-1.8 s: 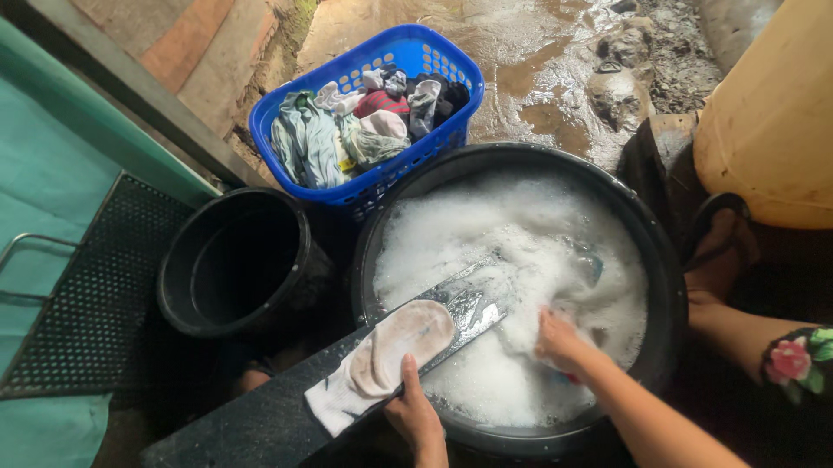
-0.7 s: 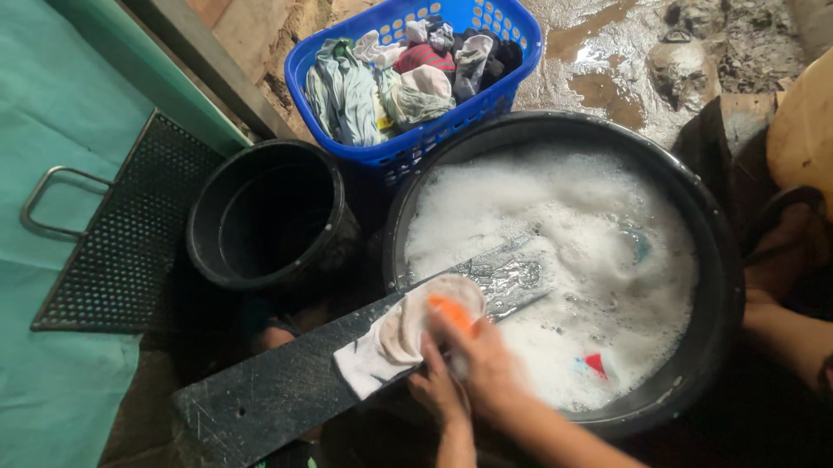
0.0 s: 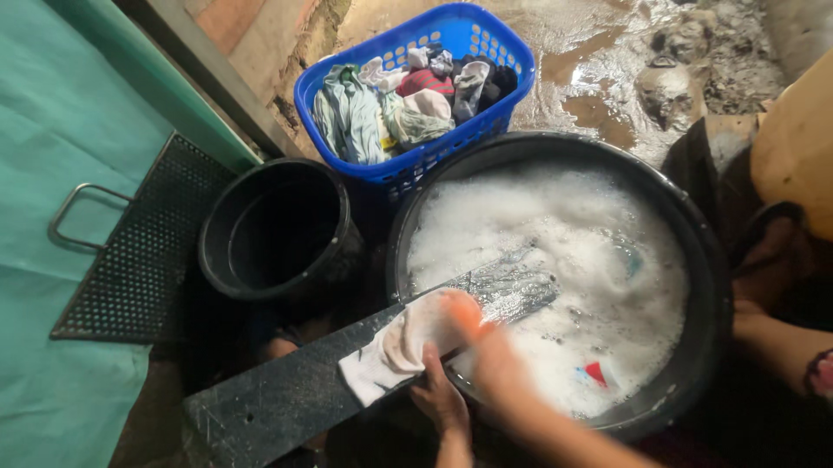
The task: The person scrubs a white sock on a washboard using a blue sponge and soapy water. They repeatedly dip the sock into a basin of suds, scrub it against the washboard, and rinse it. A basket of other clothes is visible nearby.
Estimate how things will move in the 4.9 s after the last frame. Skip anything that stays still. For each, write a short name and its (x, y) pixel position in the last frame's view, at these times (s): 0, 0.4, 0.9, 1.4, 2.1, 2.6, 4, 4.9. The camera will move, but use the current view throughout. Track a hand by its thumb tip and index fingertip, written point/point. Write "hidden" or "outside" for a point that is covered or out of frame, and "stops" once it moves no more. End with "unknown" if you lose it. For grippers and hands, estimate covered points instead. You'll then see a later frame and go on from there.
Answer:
orange scrub brush: (466, 315) (569, 289) (452, 359) (460, 310) (453, 327) (454, 327) (477, 295) (452, 326)
right hand: (478, 334)/(461, 296) (580, 309)/(581, 280) (451, 340)/(437, 338) (462, 346)/(456, 306) (467, 335)/(447, 303) (453, 358)/(439, 325) (476, 314)/(463, 293) (454, 347)/(452, 330)

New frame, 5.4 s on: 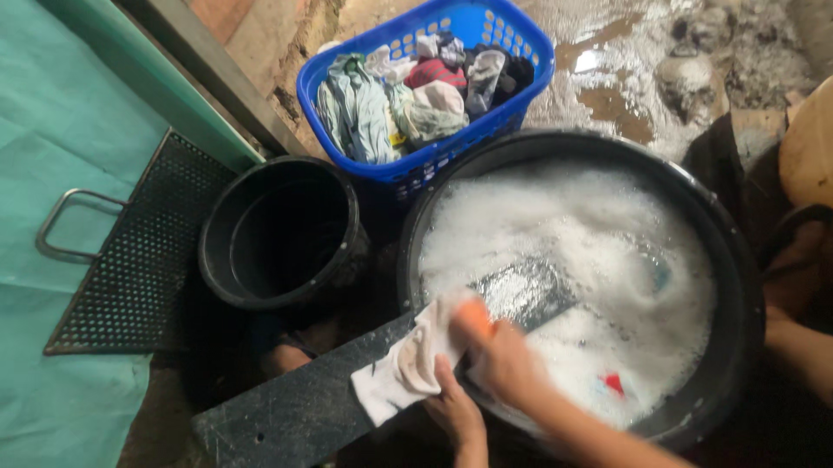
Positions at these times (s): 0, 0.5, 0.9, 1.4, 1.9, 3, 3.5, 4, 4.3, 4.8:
white sock: (413, 361) (430, 350) (456, 345) (423, 374) (424, 376) (445, 353) (447, 350) (437, 360) (445, 354) (454, 349)
orange scrub brush: (474, 320) (509, 313) (510, 318) (430, 293) (450, 295) (617, 274) (514, 278) (449, 314) (488, 275) (602, 272)
left hand: (440, 361)/(435, 357) (462, 379)/(445, 394) (473, 310)/(430, 269) (423, 342)/(386, 285) (433, 341)/(387, 285) (434, 343)/(394, 276) (441, 341)/(396, 275) (438, 336)/(398, 274) (441, 339)/(398, 276) (440, 343)/(403, 276)
right hand: (474, 351)/(461, 324) (502, 340)/(489, 310) (514, 347)/(505, 322) (431, 320)/(417, 292) (461, 316)/(444, 293) (598, 280)/(590, 269) (518, 296)/(501, 283) (464, 319)/(445, 290) (477, 291)/(467, 271) (590, 289)/(595, 254)

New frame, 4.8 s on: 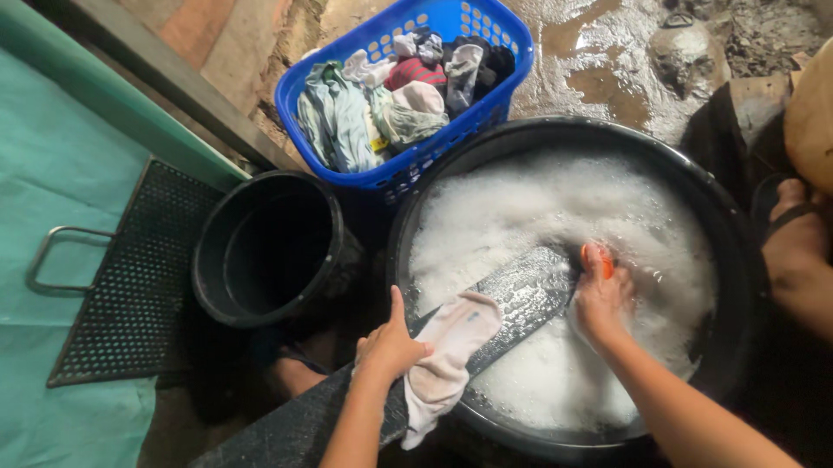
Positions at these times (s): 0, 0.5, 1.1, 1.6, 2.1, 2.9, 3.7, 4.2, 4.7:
white sock: (445, 358) (453, 341) (450, 343) (457, 343) (457, 349) (441, 358) (444, 354) (451, 353) (455, 347)
orange scrub brush: (599, 264) (594, 259) (591, 296) stops
small white bottle with red and blue label: hidden hidden hidden hidden hidden (481, 326) (507, 332) (517, 306) (583, 349)
left hand: (430, 353)/(389, 286) (432, 331)/(432, 292) (468, 385)/(463, 378) (473, 388)/(468, 357) (438, 430)/(465, 368) (419, 408)/(454, 377) (421, 407)/(458, 376) (426, 408)/(459, 377) (432, 399)/(460, 366)
right hand: (587, 282)/(591, 245) (581, 279)/(599, 244) (540, 297)/(526, 273) (549, 334)/(548, 322) (579, 390)/(575, 370) (467, 342)/(467, 292) (504, 342)/(503, 299) (511, 318)/(508, 287) (618, 288)/(609, 276)

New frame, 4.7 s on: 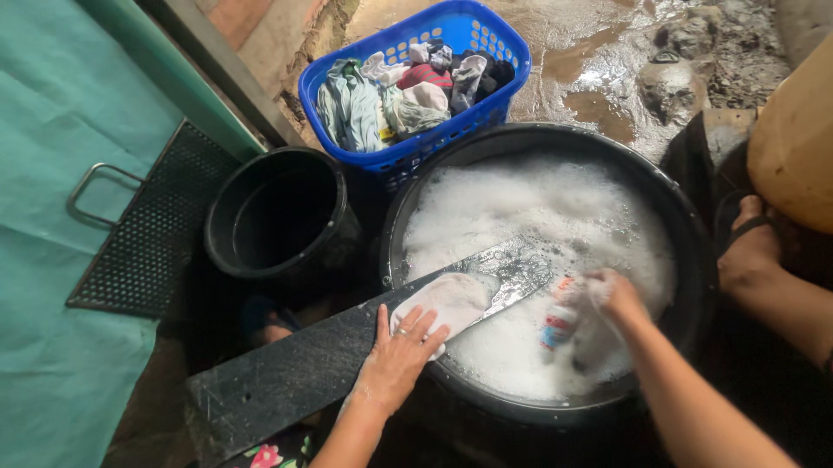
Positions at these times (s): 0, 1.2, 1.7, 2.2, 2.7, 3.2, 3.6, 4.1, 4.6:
white sock: (441, 308) (440, 307) (439, 315) (443, 305) (437, 306) (433, 313) (433, 320) (442, 320) (426, 323)
orange scrub brush: (565, 283) (573, 293) (439, 293) (491, 245) (465, 267) (442, 276) (440, 279) (412, 288) (427, 254)
left hand: (417, 351)/(444, 324) (414, 355)/(441, 322) (425, 355)/(441, 336) (429, 344)/(445, 325) (432, 346)/(446, 327) (431, 349)/(446, 332) (429, 351)/(447, 333) (428, 367)/(434, 358) (429, 353)/(443, 334)
right hand: (594, 285)/(588, 275) (572, 277)/(570, 278) (454, 310)/(447, 276) (484, 266)/(474, 246) (477, 289)/(455, 261) (460, 300)/(430, 281) (451, 306)/(425, 283) (413, 324)/(396, 300) (423, 277)/(415, 260)

